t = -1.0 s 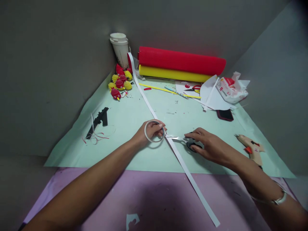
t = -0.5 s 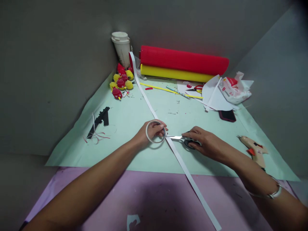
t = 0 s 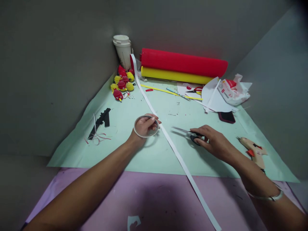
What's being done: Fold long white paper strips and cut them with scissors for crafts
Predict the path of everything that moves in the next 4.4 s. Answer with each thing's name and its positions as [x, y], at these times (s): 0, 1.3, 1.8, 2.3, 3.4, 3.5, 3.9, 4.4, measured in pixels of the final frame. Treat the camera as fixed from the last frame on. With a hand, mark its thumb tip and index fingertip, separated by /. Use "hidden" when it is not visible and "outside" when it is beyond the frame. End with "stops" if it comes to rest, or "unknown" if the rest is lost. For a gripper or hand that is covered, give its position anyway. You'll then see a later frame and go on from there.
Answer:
thin white tape roll: [146, 126] [156, 135] [182, 95] [180, 99] stops
long white strip with red backing: [167, 135] [162, 130] stops
left hand: [158, 118]/[158, 120] [157, 130]/[157, 136] [153, 127]/[154, 125] [152, 129]/[154, 127] [157, 137]/[163, 128] [158, 136]/[162, 126] [159, 134]/[162, 126] [160, 137]/[165, 126]
right hand: [195, 138]/[189, 131] [152, 145]/[152, 142] [182, 93]/[180, 95] [187, 150]/[181, 143] [165, 146]/[161, 135] stops

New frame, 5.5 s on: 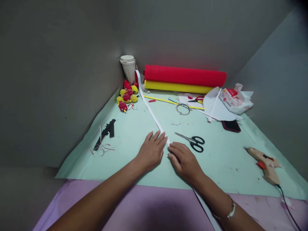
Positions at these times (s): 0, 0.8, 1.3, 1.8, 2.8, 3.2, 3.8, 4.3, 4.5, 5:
left hand: [163, 149]/[168, 139] [165, 152]/[170, 141] [162, 148]/[167, 137] [163, 152]/[169, 141] [159, 140]/[163, 130] [155, 134]/[158, 127] [162, 124]/[161, 126] [170, 130]/[169, 130] [172, 131]/[172, 132] [172, 141]/[172, 133]
right hand: [171, 155]/[167, 149] [173, 155]/[167, 150] [172, 155]/[167, 149] [172, 155]/[167, 151] [171, 155]/[166, 150] [171, 156]/[166, 148] [171, 155]/[166, 149] [177, 149]/[173, 142] [177, 147]/[174, 140] [176, 147]/[173, 144]

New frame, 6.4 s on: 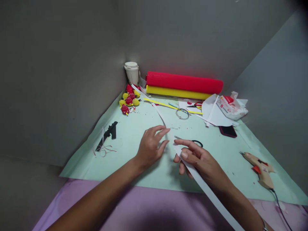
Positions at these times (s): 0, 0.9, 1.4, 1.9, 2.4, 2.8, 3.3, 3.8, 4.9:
black-handled scissors: [193, 142] [193, 142] [193, 142] [193, 142] [190, 144] [189, 145] [191, 146] [184, 156] [172, 172]
long white strip with red backing: [176, 147] [166, 160] [173, 169] [169, 159] [166, 155] [168, 151] [166, 148] [165, 148] [140, 146]
left hand: [166, 140]/[170, 131] [154, 142]/[153, 138] [174, 161]/[173, 170] [171, 149]/[172, 147] [167, 147]/[165, 145] [166, 149]/[164, 146] [161, 143]/[160, 141] [162, 146]/[159, 142] [149, 134]/[148, 133]
right hand: [180, 152]/[174, 143] outside/[150, 195] outside/[166, 213] outside/[179, 218] [196, 152]/[192, 143] [195, 150]/[190, 143] [195, 153]/[192, 144] [188, 163]/[183, 153] [176, 179]/[170, 166]

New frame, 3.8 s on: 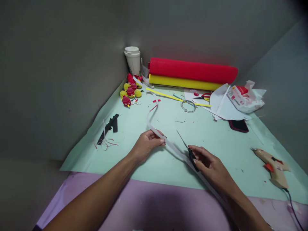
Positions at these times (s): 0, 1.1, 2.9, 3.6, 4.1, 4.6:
black-handled scissors: [189, 152] [176, 170] [202, 160] [177, 166] [204, 96] hidden
long white strip with red backing: [169, 143] [142, 140] [186, 140] [171, 188] [190, 134] [159, 122]
left hand: [165, 141]/[162, 136] [151, 127]/[150, 126] [194, 217]/[194, 186] [162, 186]/[167, 189] [161, 148]/[164, 126] [158, 111]/[165, 111]
right hand: [194, 160]/[188, 148] [180, 177]/[174, 162] [201, 165]/[197, 144] [178, 187]/[174, 138] [183, 120]/[184, 95] unknown

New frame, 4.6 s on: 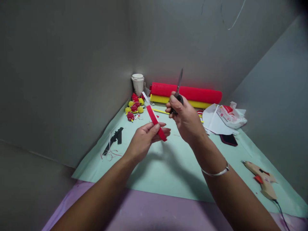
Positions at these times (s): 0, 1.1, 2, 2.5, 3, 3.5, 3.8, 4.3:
black-handled scissors: hidden [166, 132] [164, 136] [172, 129] [172, 133] [173, 153] stops
long white strip with red backing: [161, 133] [156, 137] [158, 140] [158, 140] [158, 139] [163, 142] [163, 145] [164, 145]
left hand: [160, 125]/[165, 126] [149, 126]/[152, 126] [150, 127]/[151, 127] [153, 133]/[152, 132] [151, 132]/[152, 132] [159, 136]/[158, 138] [161, 139]/[160, 142] [163, 141]/[163, 142]

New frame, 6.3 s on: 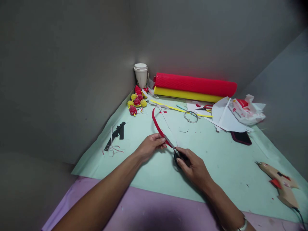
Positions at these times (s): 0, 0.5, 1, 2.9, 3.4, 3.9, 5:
black-handled scissors: [176, 151] [176, 152] [175, 150] [198, 139] stops
long white strip with red backing: [165, 139] [165, 140] [164, 138] [188, 148] [188, 151] [186, 128] [171, 130]
left hand: [168, 140]/[169, 139] [168, 140]/[168, 140] [168, 141]/[168, 141] [163, 113]/[161, 114] [161, 65]/[166, 67] [169, 8]/[167, 22] [161, 42]/[155, 40]

